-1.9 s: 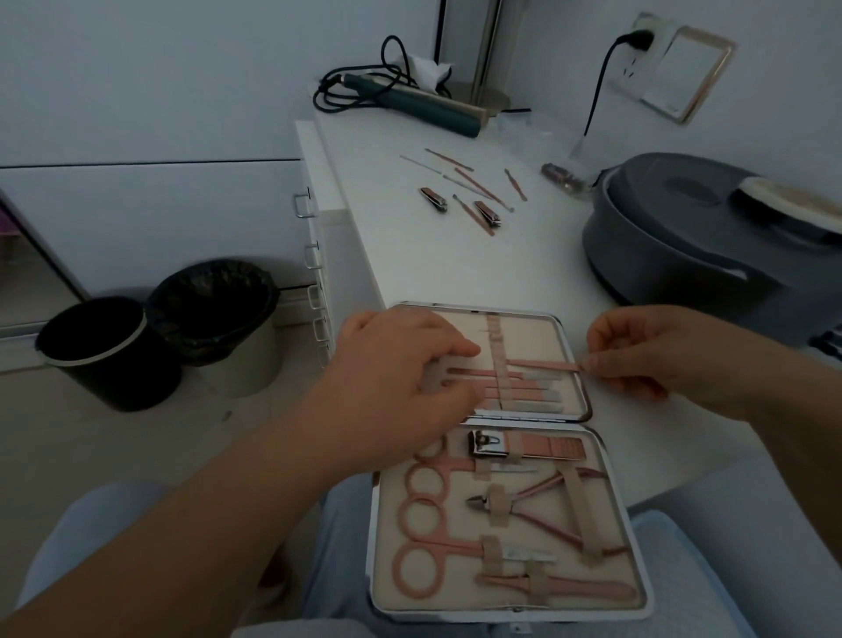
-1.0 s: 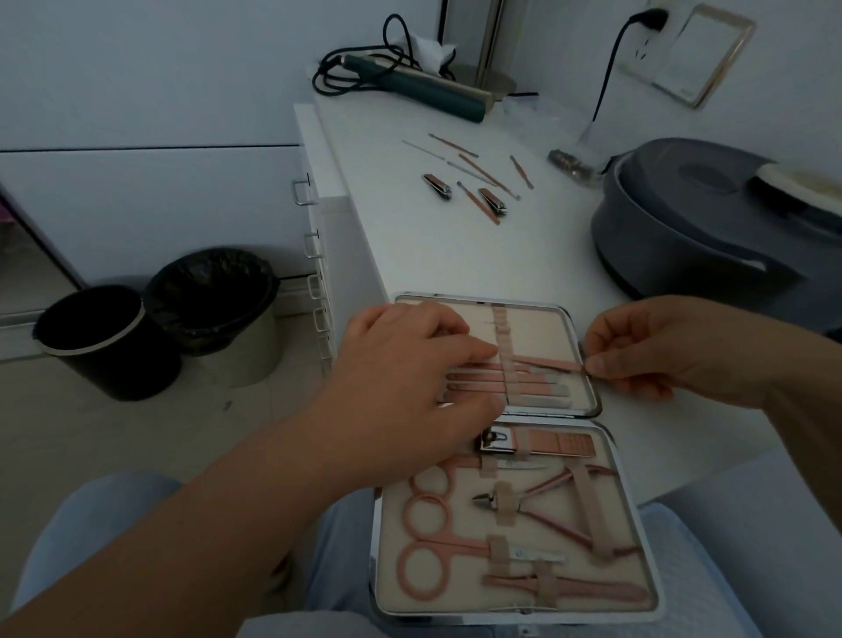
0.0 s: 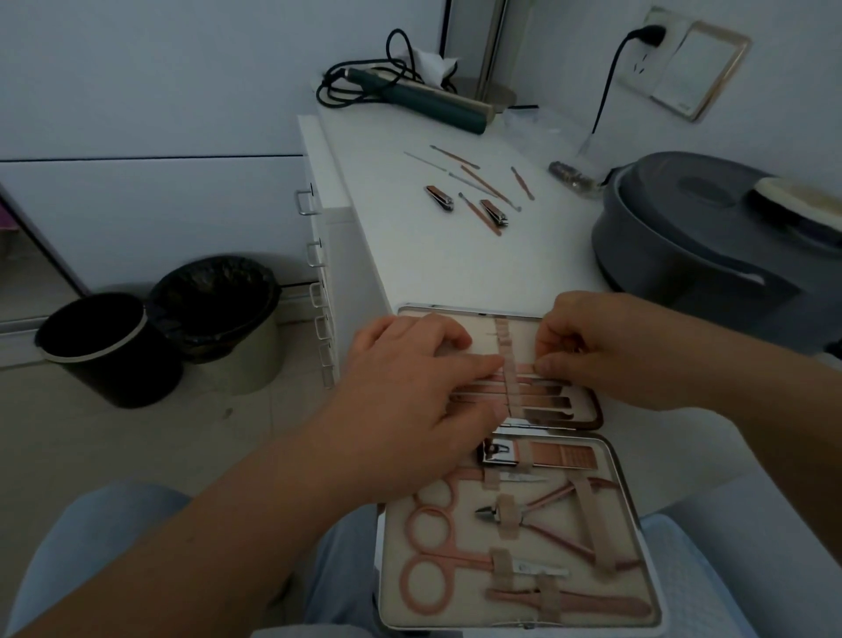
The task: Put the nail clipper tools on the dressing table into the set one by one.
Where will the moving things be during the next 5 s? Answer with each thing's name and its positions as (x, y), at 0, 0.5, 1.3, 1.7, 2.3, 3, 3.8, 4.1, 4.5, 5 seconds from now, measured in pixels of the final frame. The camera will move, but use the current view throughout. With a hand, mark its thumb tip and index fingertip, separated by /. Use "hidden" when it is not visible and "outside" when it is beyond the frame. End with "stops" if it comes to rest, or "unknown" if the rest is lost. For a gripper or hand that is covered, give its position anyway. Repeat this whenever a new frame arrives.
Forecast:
rose-gold flat manicure tool: (521, 370) (522, 368) (514, 353) (514, 351) (507, 350) stops
rose-gold double-ended cuticle pusher: (522, 183) (522, 183) (522, 183) (522, 183) (522, 183) (522, 183) (515, 180) (501, 160) (479, 263) (503, 327)
open manicure set case: (510, 447) (508, 443) (518, 427) (522, 422) (517, 418) (514, 416) (511, 412) (512, 412) (517, 418) (517, 418)
left hand: (510, 399)/(519, 347) (508, 395)/(510, 350) (494, 381)/(497, 346) (495, 377)/(502, 335) (419, 313)/(444, 297) (410, 313)/(431, 297) (412, 306)/(430, 295) (415, 310)/(431, 296) (436, 279)/(430, 256) (477, 308)/(484, 325)
right hand: (523, 359)/(533, 370) (560, 363)/(567, 367) (541, 341)/(546, 348) (545, 337)/(550, 343) (516, 269)/(518, 272) (516, 192)/(514, 206) (530, 183)/(533, 191) (507, 163)/(516, 178) (493, 271)/(493, 299) (524, 318)/(516, 334)

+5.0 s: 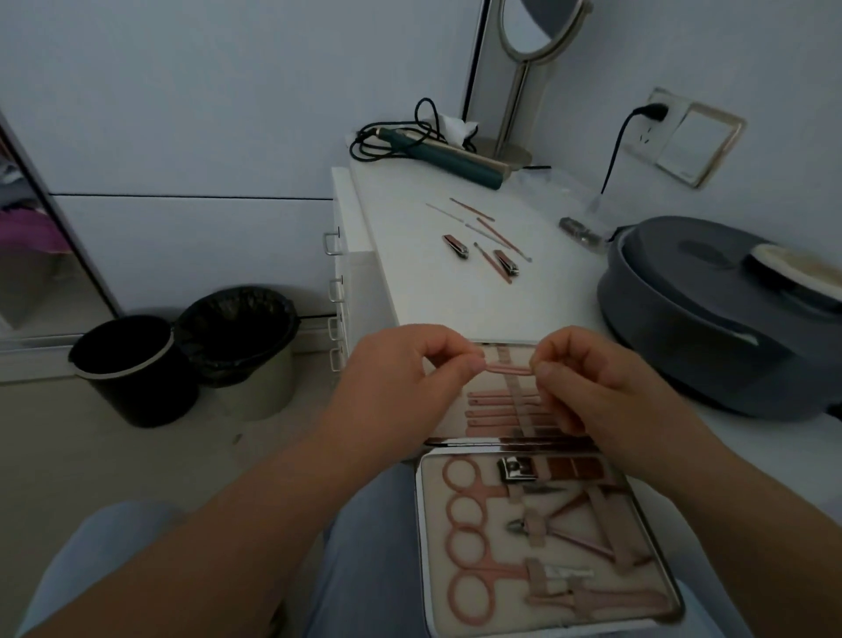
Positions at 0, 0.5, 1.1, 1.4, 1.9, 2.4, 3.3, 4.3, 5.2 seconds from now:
rose-gold double-ended cuticle pusher: (509, 370) (556, 379) (554, 379) (558, 380) (542, 384) (525, 385) (527, 385) (507, 383) (507, 383)
open manicure set case: (521, 460) (519, 458) (516, 459) (518, 458) (517, 457) (515, 459) (517, 458) (516, 456) (506, 449)
left hand: (483, 351)/(488, 367) (483, 367)/(501, 360) (482, 378)/(491, 369) (485, 377)/(492, 368) (499, 402)/(502, 366) (499, 413)/(506, 362) (508, 410)/(511, 359) (498, 406)/(501, 365) (428, 346)/(442, 342)
right hand: (527, 363)/(519, 377) (591, 372)/(578, 382) (579, 375)/(570, 384) (585, 378)/(579, 389) (559, 373)/(553, 379) (536, 373)/(519, 377) (544, 382)/(528, 379) (526, 378)/(515, 378) (523, 231)/(513, 239)

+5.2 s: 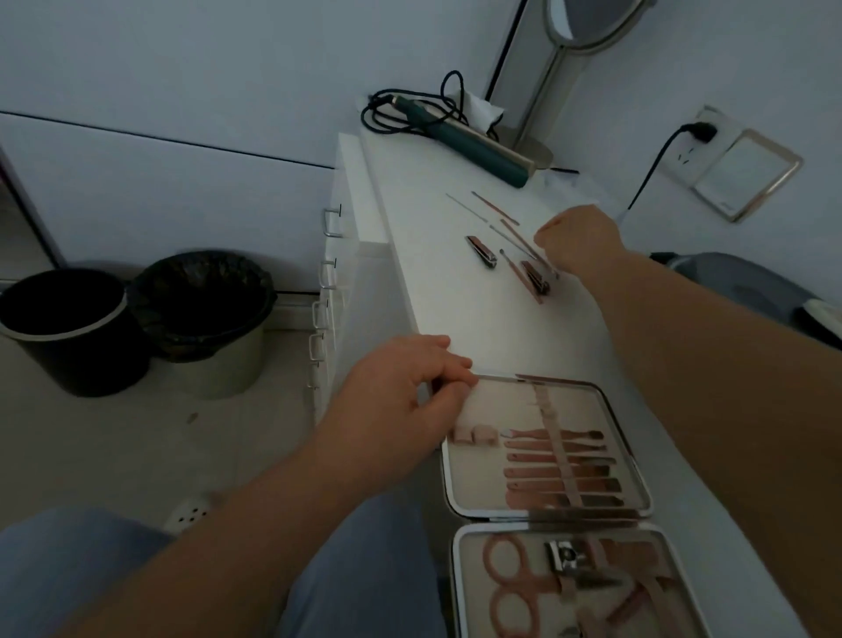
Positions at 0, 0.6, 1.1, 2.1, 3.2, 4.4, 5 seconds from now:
rose-gold cuticle trimmer: (496, 208) (512, 222) (517, 222) (545, 400) (626, 431) (577, 431) (561, 425)
open manicure set case: (555, 526) (551, 524) (550, 523) (580, 558) (572, 540) stops
left hand: (464, 382)/(483, 380) (466, 381)/(484, 380) (464, 380)/(479, 379) (505, 395)/(488, 318) (521, 444)/(536, 426) (528, 440)/(544, 386) (538, 440)/(548, 415)
right hand: (558, 247)/(547, 254) (544, 227)/(536, 236) (536, 234)/(548, 237) (581, 422)/(587, 429) (667, 414)/(660, 418) (599, 427)/(597, 434) (557, 406)/(566, 421)

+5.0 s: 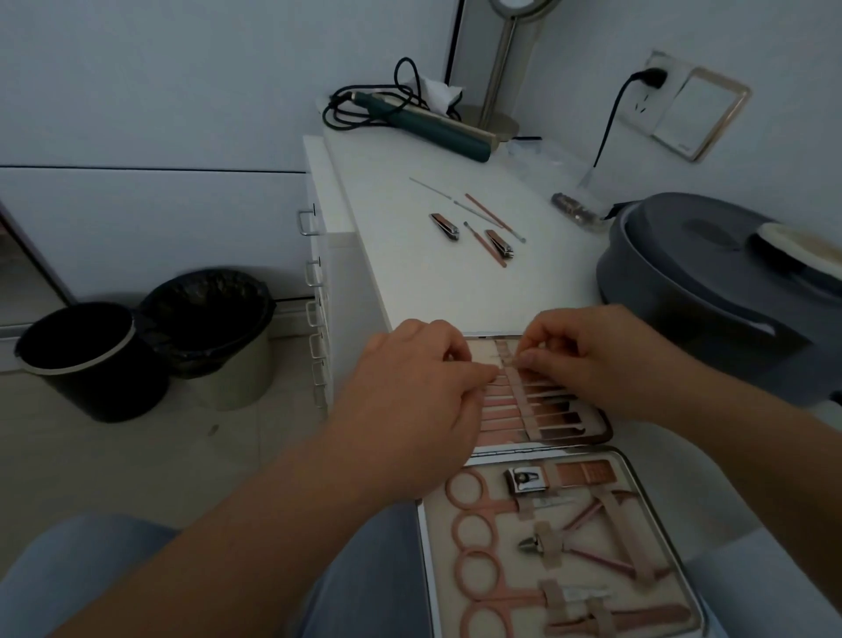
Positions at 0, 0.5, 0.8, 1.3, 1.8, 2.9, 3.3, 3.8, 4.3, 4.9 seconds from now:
rose-gold ear pick: (485, 245) (485, 245) (485, 245) (485, 245) (485, 245) (499, 247) (491, 336) (548, 346) (532, 369) (556, 362)
left hand: (485, 380)/(504, 361) (484, 381)/(496, 367) (475, 386)/(482, 382) (473, 386)/(480, 382) (432, 349)/(451, 342) (426, 354)/(444, 353) (453, 338)/(453, 303) (545, 386)/(584, 381) (510, 368)/(520, 362) (497, 376)/(497, 340)
right hand: (512, 353)/(519, 364) (550, 361)/(536, 358) (544, 358)/(532, 357) (548, 363)/(539, 363) (499, 280)/(498, 286) (473, 211)/(488, 233) (486, 292)/(474, 314) (547, 324)/(554, 291) (562, 368)/(555, 373) (596, 367)/(597, 376)

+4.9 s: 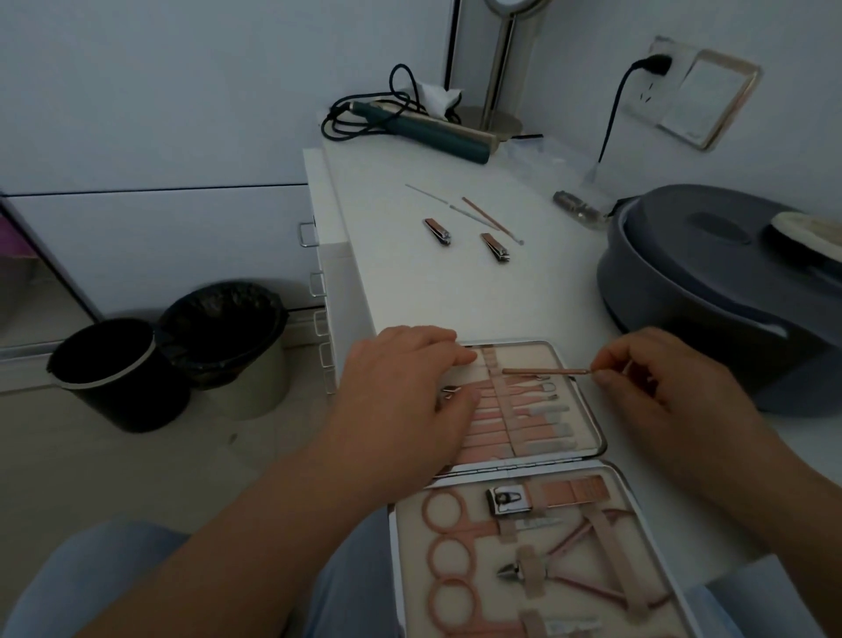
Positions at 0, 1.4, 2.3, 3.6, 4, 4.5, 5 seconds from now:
rose-gold ear pick: (547, 371) (522, 393) (499, 397) (513, 400) stops
thin silver needle tool: (472, 217) (472, 217) (472, 217) (465, 212) (456, 192) (516, 328) (540, 376)
open manicure set case: (508, 476) (508, 512) (506, 511) (509, 508) (515, 513) (515, 513) (504, 506)
left hand: (479, 389)/(483, 349) (491, 411)/(501, 377) (488, 407)/(491, 383) (398, 358)/(434, 346) (399, 367)/(436, 355) (404, 369)/(440, 367) (469, 377)/(483, 368)
right hand: (591, 375)/(590, 385) (542, 396)/(543, 394) (524, 395)/(523, 402) (474, 209)/(483, 217) (456, 195)/(470, 207) (515, 351)/(513, 352) (561, 375)/(560, 381)

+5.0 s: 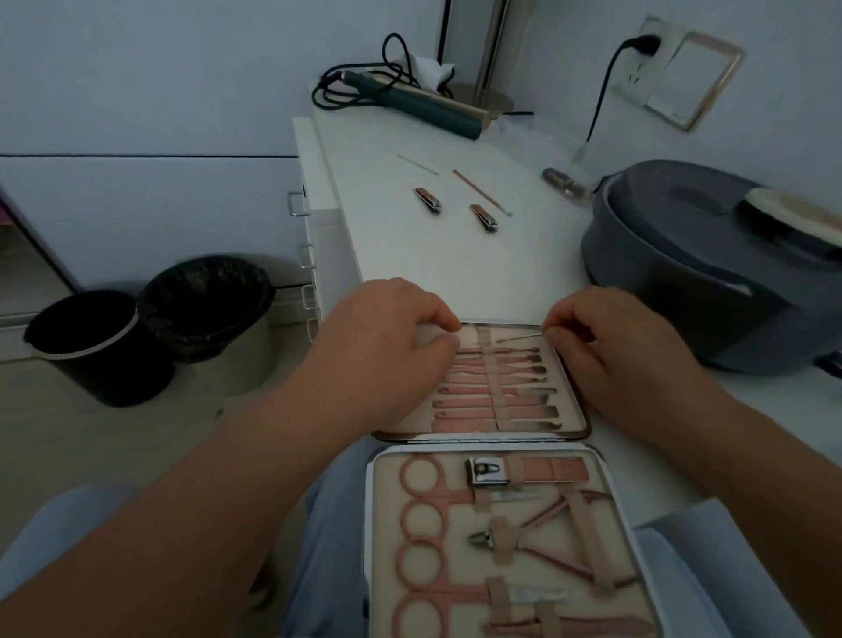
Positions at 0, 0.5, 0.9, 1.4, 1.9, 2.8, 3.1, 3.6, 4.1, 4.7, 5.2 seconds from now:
thin silver needle tool: (524, 337) (523, 337) (521, 338) (510, 342) (507, 337) (502, 332) (499, 337) (496, 340) (492, 339) (488, 339) (485, 337)
left hand: (455, 328)/(468, 322) (479, 343)/(488, 344) (472, 342)/(490, 342) (482, 336)/(495, 322) (484, 343)/(498, 323) (479, 344)/(499, 323) (482, 343)/(501, 323) (480, 343)/(500, 321) (473, 339)/(487, 318) (466, 336)/(482, 321) (461, 331)/(481, 318)
right hand: (543, 331)/(542, 337) (536, 336)/(533, 341) (534, 337)/(528, 342) (530, 339)/(521, 344) (514, 321)/(509, 332) (499, 321)/(483, 319) (501, 331)/(501, 332) (503, 335)/(496, 337) (496, 335)/(492, 340) (506, 335)/(504, 340) (496, 339)/(500, 340)

